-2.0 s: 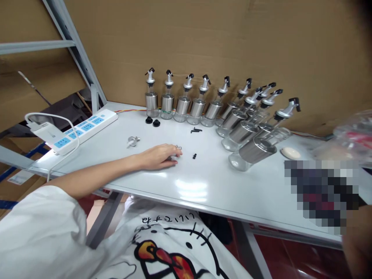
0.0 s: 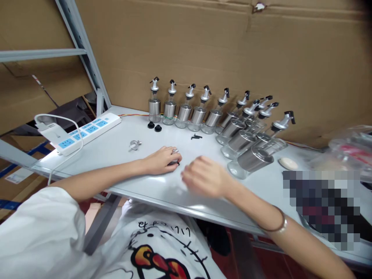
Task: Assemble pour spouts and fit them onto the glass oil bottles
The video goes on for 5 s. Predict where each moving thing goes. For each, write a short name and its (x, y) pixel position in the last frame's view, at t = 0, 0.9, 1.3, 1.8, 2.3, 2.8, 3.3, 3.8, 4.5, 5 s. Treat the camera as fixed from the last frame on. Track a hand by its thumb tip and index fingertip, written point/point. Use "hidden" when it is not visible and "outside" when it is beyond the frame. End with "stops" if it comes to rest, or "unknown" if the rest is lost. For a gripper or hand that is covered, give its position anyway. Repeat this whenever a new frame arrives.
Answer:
silver pour spout body: (175, 153) (179, 156) (181, 171) (181, 172) (181, 171) (181, 171) (182, 172) (182, 173) (182, 175) (182, 176)
small black nozzle tip: hidden (194, 154) (191, 161) (189, 163) (188, 163) (188, 163) (188, 164) (185, 164) stops
left hand: (178, 165)/(179, 164) (184, 169)/(184, 166) (186, 186)/(184, 176) (186, 188)/(182, 177) (185, 189)/(182, 177) (185, 188)/(181, 176) (185, 186)/(181, 178) (186, 186)/(184, 178) (186, 190)/(183, 181) (184, 187)/(182, 182)
right hand: (180, 183)/(178, 179) (195, 156)/(194, 157) (194, 162)/(190, 161) (193, 163)/(188, 163) (195, 165)/(186, 163) (193, 165)/(186, 163) (192, 165)/(188, 165) (192, 166)/(188, 167) (194, 168)/(187, 167) (192, 169)/(186, 170)

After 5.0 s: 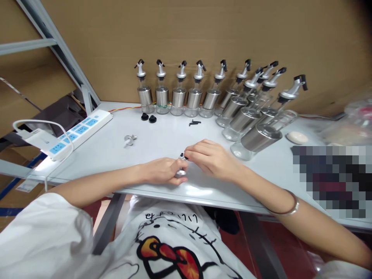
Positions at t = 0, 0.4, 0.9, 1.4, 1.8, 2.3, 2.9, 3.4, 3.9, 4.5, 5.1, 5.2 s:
silver pour spout body: (181, 167) (181, 165) (182, 151) (181, 152) (181, 152) (186, 155) (185, 154) (190, 145) (189, 148) (190, 152) (183, 163) (182, 163)
small black nozzle tip: (182, 155) (187, 156) (189, 143) (190, 145) (190, 145) hidden hidden hidden hidden hidden hidden hidden
black round stopper: (153, 119) (153, 119) (153, 119) (153, 119) (153, 119) (153, 119) (153, 119) (153, 119) (152, 119) (174, 145) (175, 148) (175, 149)
left hand: (185, 177)/(182, 172) (185, 178)/(185, 167) (182, 163)/(184, 154) (181, 163)/(183, 153) (182, 163)/(183, 154) (185, 166)/(184, 157) (182, 162)/(183, 149) (151, 116)/(152, 116) (151, 118)/(150, 120) (165, 145)/(167, 146) (171, 149)/(169, 148) (172, 152)/(170, 150)
right hand: (191, 157)/(185, 160) (193, 155)/(188, 159) (191, 150)/(186, 149) (185, 158)/(182, 158) (200, 144)/(197, 147) (191, 153)/(190, 152) (189, 154)/(187, 155) (195, 145)/(194, 146) (193, 148)/(192, 148) (193, 151)/(190, 152) (187, 162)/(176, 152) (187, 163)/(177, 153)

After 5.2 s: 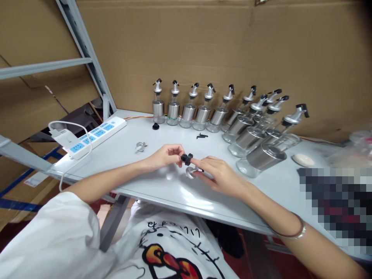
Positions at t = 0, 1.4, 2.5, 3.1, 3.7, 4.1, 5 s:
silver pour spout body: (191, 172) (200, 156) (196, 160) (193, 164) (191, 166) (191, 166) (200, 162)
black round stopper: (187, 159) (189, 155) (188, 160) (186, 162) (185, 165) (185, 166) (195, 163)
left hand: (182, 161)/(180, 159) (190, 158)/(187, 154) (187, 163)/(190, 159) (189, 166)/(188, 162) (188, 169)/(185, 168) (187, 168)/(186, 171) (190, 165)/(188, 163)
right hand: (196, 173)/(187, 163) (206, 160)/(201, 157) (200, 165)/(201, 163) (204, 169)/(195, 171) (203, 171)/(194, 173) (201, 171)/(195, 176) (200, 157)/(196, 159)

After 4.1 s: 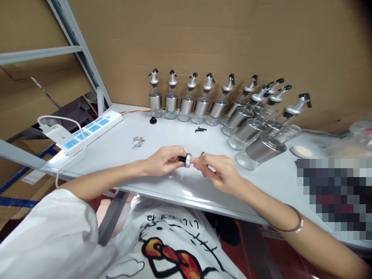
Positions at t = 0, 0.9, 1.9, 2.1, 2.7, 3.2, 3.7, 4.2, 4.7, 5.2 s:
silver pour spout body: (189, 160) (198, 155) (192, 157) (192, 158) (192, 158) (191, 158) (190, 161) (189, 162) (187, 162) (192, 155)
black round stopper: (183, 160) (192, 157) (190, 161) (190, 162) (191, 162) (191, 163) (190, 167) (187, 172) (187, 167) (191, 164)
left hand: (184, 162)/(184, 165) (188, 159)/(186, 157) (190, 166)/(187, 155) (191, 169)/(189, 156) (190, 170)/(190, 157) (192, 166)/(187, 160) (189, 174)/(187, 161) (184, 179)/(184, 167) (185, 174)/(183, 159) (191, 171)/(190, 160)
right hand: (199, 165)/(194, 170) (198, 150)/(194, 153) (191, 166)/(187, 157) (192, 170)/(189, 160) (193, 172)/(193, 161) (191, 169)/(191, 160) (194, 174)/(193, 167) (193, 178)/(190, 175) (188, 176)/(191, 166) (193, 168)/(200, 166)

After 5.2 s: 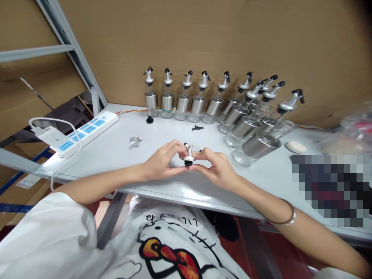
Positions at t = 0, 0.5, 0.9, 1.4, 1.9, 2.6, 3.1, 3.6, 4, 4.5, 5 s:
silver pour spout body: (189, 153) (184, 148) (189, 152) (189, 151) (185, 142) (187, 147) (188, 146) (188, 147) (188, 148) (188, 151) (187, 152)
small black nozzle tip: (185, 144) (180, 141) (188, 145) (188, 145) (182, 137) hidden hidden hidden hidden hidden hidden
black round stopper: (188, 163) (184, 157) (186, 161) (186, 161) (183, 152) (184, 156) (185, 156) (185, 156) (186, 159) stops
black flip lever cap: (196, 128) (196, 128) (196, 128) (194, 127) (189, 134) (191, 140) (192, 140) (190, 140) (190, 143) (189, 146) (188, 145)
left hand: (188, 169)/(187, 159) (184, 162)/(183, 152) (184, 164)/(194, 158) (186, 164)/(194, 159) (184, 156)/(193, 147) (184, 160)/(192, 152) (184, 159)/(192, 153) (186, 160)/(191, 151) (186, 162)/(191, 153) (187, 166)/(191, 156) (188, 168)/(193, 152)
right hand: (190, 166)/(197, 164) (202, 143)/(194, 142) (205, 129)/(200, 127) (201, 130)/(199, 131) (198, 138)/(199, 143) (194, 145)/(195, 150) (194, 145)/(195, 150) (194, 146)/(194, 150) (187, 154)/(190, 153) (186, 161)/(192, 157) (188, 158)/(192, 159)

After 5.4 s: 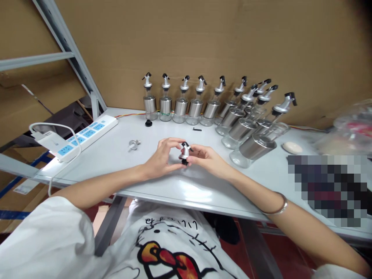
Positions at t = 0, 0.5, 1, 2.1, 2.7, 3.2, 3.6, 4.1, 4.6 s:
silver pour spout body: (185, 152) (187, 147) (184, 148) (300, 96) (195, 107) (202, 128) (198, 132) (198, 134) (195, 142)
black round stopper: (185, 161) (186, 154) (185, 152) (293, 105) (193, 117) (199, 139) (197, 145) (195, 146) hidden
black flip lever cap: (185, 144) (187, 141) (181, 143) (312, 81) (197, 91) (206, 113) (200, 119) (201, 121) (199, 134)
glass oil bottle with steel sleeve: (256, 147) (256, 147) (256, 147) (255, 153) (185, 168) stops
left hand: (187, 166)/(182, 149) (184, 157)/(185, 150) (182, 156)/(182, 151) (181, 152)/(181, 141) (186, 191)/(196, 162) (188, 190)/(194, 168) (187, 187)/(197, 166) stops
right hand: (185, 158)/(183, 156) (186, 157)/(182, 146) (187, 154)/(181, 148) (291, 107)/(299, 97) (194, 119)/(197, 109) (190, 159)/(200, 125) (188, 160)/(193, 136) (189, 157)/(191, 139) (189, 155)/(188, 154)

